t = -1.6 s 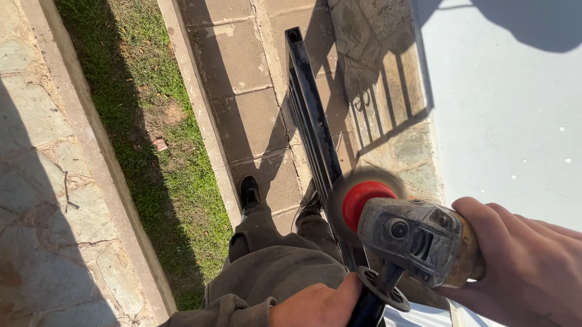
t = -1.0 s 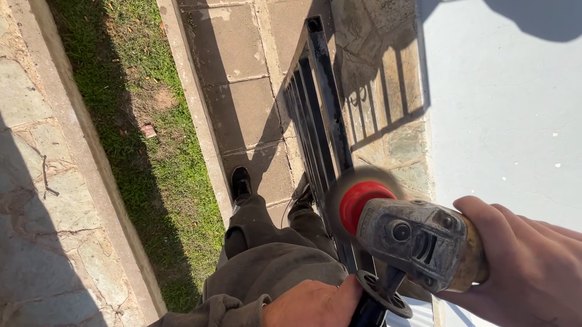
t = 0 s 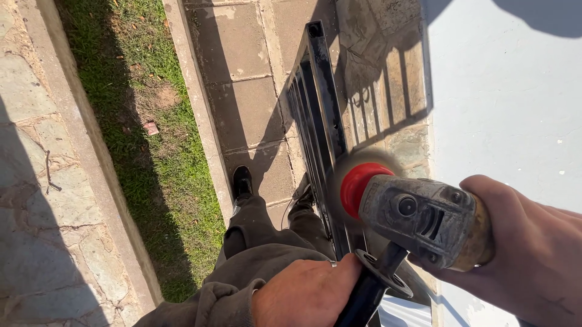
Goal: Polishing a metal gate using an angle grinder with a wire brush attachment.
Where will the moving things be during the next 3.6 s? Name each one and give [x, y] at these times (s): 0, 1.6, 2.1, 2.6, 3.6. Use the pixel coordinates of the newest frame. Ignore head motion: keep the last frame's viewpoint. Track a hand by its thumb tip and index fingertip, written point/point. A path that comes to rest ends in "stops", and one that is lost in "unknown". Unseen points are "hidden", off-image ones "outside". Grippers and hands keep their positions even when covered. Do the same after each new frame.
yellow angle grinder with red wire brush: [426, 220] [477, 232] [444, 226] [433, 194] [433, 265]
right hand: [426, 259]/[455, 195] [466, 262]/[495, 199] [450, 260]/[469, 201] [433, 231]/[460, 172] [428, 299]/[452, 235]

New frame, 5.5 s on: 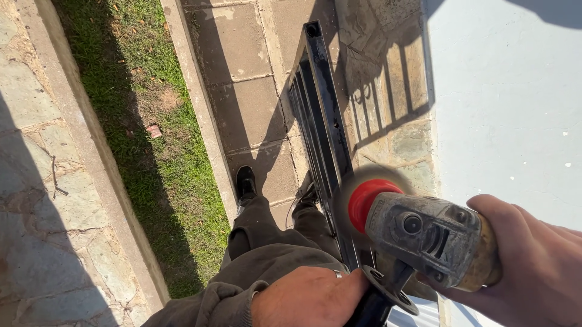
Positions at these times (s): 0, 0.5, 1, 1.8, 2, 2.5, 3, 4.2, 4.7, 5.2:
yellow angle grinder with red wire brush: [427, 236] [433, 215] [427, 228] [429, 204] [431, 185] [431, 182] [428, 175] [425, 151] [418, 153] [421, 127]
right hand: [435, 276]/[462, 216] [438, 257]/[471, 197] [430, 270]/[451, 200] [430, 242]/[464, 175] [433, 236]/[469, 168] [425, 232]/[467, 163] [429, 226]/[463, 155] [433, 205]/[464, 129] [417, 196]/[457, 119] [426, 183]/[463, 112]

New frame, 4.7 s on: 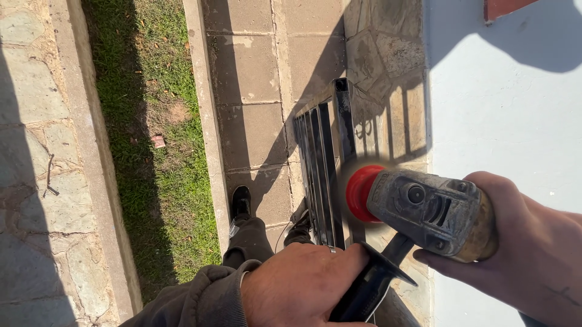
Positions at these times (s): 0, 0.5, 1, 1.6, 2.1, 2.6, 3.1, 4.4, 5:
yellow angle grinder with red wire brush: [429, 209] [434, 186] [429, 181] [438, 170] [440, 161] [447, 151] [449, 147] [452, 113] [450, 115]
left hand: [368, 322]/[363, 258] [376, 303]/[367, 256] [363, 298]/[361, 240] [366, 278]/[365, 242] [366, 267]/[356, 240] [384, 248]/[378, 215] [373, 248]/[387, 208] [379, 217]/[387, 182] [372, 226]/[400, 173]
right hand: [424, 246]/[464, 181] [432, 235]/[469, 174] [424, 234]/[462, 168] [433, 218]/[477, 155] [437, 203]/[481, 147] [445, 198]/[476, 141] [441, 193]/[480, 135] [445, 170]/[480, 102] [448, 167]/[479, 98]

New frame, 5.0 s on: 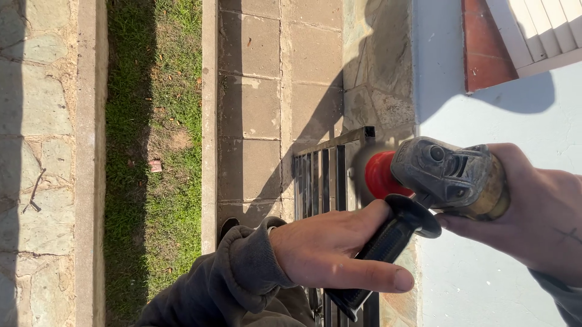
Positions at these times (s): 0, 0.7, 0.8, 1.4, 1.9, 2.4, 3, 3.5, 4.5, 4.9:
yellow angle grinder with red wire brush: [447, 174] [446, 179] [449, 190] [443, 186] [447, 176] [451, 172] [448, 182] [448, 176] [443, 182] [443, 178]
left hand: [395, 263]/[405, 220] [393, 274]/[395, 238] [396, 293]/[394, 251] [390, 286]/[394, 240] [379, 270]/[397, 217] [395, 268]/[397, 236] [410, 277]/[390, 234] [402, 263]/[399, 233] [405, 278]/[399, 240] [411, 271]/[396, 233]
right hand: [444, 219]/[469, 161] [442, 222]/[464, 162] [453, 241]/[479, 180] [446, 235]/[483, 176] [452, 229]/[486, 170] [452, 227]/[485, 168] [450, 232]/[484, 176] [449, 224]/[480, 164] [444, 225]/[469, 164] [453, 225]/[469, 162]

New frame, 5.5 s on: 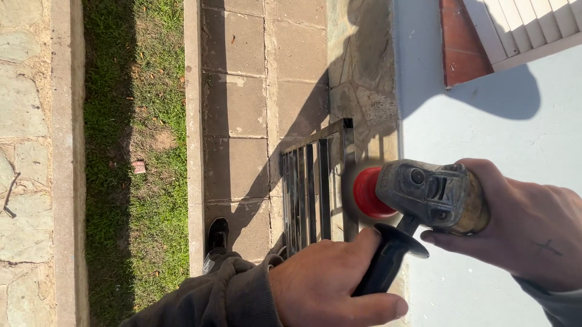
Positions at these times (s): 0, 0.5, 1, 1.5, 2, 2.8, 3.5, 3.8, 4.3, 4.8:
yellow angle grinder with red wire brush: [427, 193] [430, 236] [447, 253] [417, 262] [238, 227] [213, 239] [274, 237] [308, 236] [344, 207] [388, 188]
black metal gate: [318, 207] [318, 207] [318, 207] [318, 207] [318, 207] [390, 286] [405, 267] [399, 239] [390, 226] [390, 226]
left hand: [394, 301]/[377, 270] outside/[377, 283] outside/[372, 317] outside [199, 318]/[211, 273] [181, 292]/[176, 275] [245, 282]/[241, 255] [285, 275]/[281, 245] [326, 216]/[318, 197] [368, 189]/[354, 173]
right hand: [436, 251]/[457, 183] [444, 281]/[458, 213] [445, 292]/[460, 227] [409, 310]/[453, 232] outside/[444, 288] [493, 318]/outside [514, 291]/[562, 294] [511, 290]/[558, 292] [452, 251]/[474, 246] [388, 193]/[407, 187]

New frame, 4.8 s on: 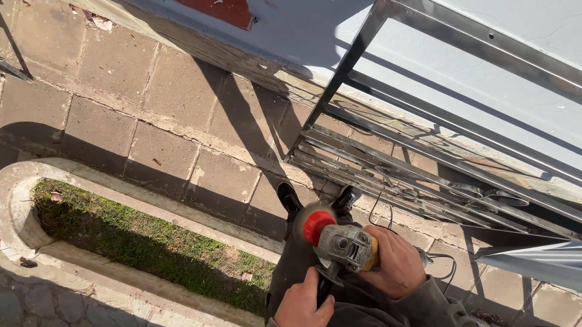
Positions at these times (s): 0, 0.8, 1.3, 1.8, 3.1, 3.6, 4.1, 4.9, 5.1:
yellow angle grinder with red wire brush: [350, 247] [400, 163] [389, 130] [382, 124] [353, 167] [351, 201] [333, 218] [364, 190] [365, 178]
left hand: [331, 298]/[311, 269] [366, 211]/[363, 197] [342, 170]/[349, 163] [338, 160]/[352, 151] [334, 204]/[326, 197] [330, 233]/[324, 221] [318, 249]/[310, 239] [340, 216]/[336, 201] [338, 196]/[334, 181]
right hand: [351, 276]/[364, 228] [405, 185]/[424, 145] [398, 168]/[430, 134] [388, 160]/[421, 130] [359, 194]/[374, 159] [351, 223]/[362, 193] [330, 235]/[342, 213] [361, 202]/[382, 186] [361, 189]/[386, 178]

